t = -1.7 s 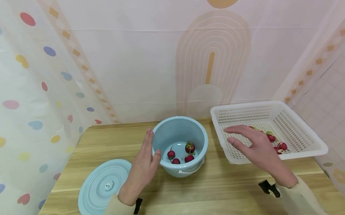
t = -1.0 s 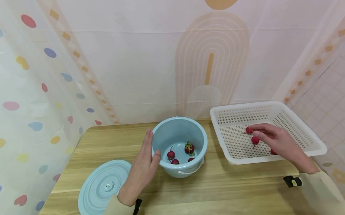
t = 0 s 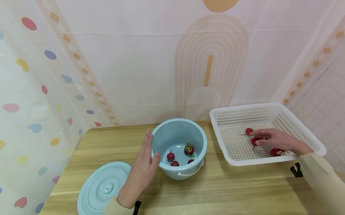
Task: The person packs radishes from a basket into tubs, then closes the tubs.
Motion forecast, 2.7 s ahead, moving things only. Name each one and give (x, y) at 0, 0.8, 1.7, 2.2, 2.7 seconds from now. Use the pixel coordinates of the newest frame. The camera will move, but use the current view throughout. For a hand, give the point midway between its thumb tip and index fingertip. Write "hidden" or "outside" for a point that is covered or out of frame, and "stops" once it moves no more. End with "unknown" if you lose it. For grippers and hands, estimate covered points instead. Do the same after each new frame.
red radish with thin root: (254, 142) (255, 144) (256, 142) (255, 136) (247, 131)
right hand: (244, 139) (244, 145) (246, 141) (246, 136) (240, 131)

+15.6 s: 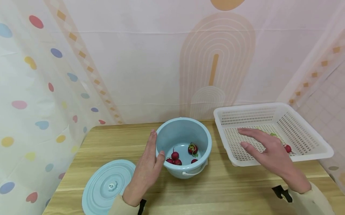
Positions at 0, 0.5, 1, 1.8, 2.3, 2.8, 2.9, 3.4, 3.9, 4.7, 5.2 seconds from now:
red radish with green leaves: (274, 139) (274, 139) (274, 139) (274, 139) (274, 141) (274, 143) (274, 143) (273, 137) (272, 133) (269, 134) (261, 136)
right hand: (230, 138) (258, 137) (268, 137) (264, 134) (262, 141) (263, 143) (262, 143) (261, 138) (262, 133) (261, 134) (253, 137)

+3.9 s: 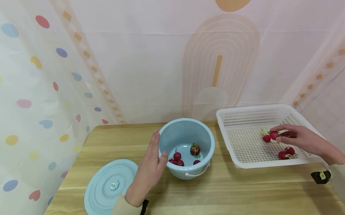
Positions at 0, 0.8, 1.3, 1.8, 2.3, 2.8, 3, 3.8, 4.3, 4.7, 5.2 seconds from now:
red radish with green leaves: (274, 135) (271, 137) (262, 139) (253, 140) (239, 142) (223, 145) (219, 145) (201, 146) (196, 144) (190, 144) (188, 149)
right hand: (264, 135) (263, 136) (255, 139) (246, 143) (233, 143) (216, 146) (211, 146) (193, 147) (187, 145) (181, 146) (178, 146)

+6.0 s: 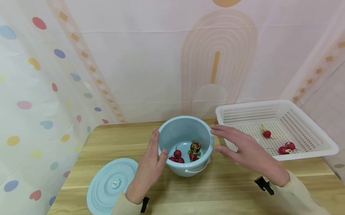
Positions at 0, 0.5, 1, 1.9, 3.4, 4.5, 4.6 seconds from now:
red radish with pale stem: (290, 146) (290, 146) (290, 146) (290, 146) (277, 146) (274, 135) (272, 134)
right hand: (205, 140) (233, 135) (257, 128) (273, 132) (264, 144) (264, 133) (263, 132)

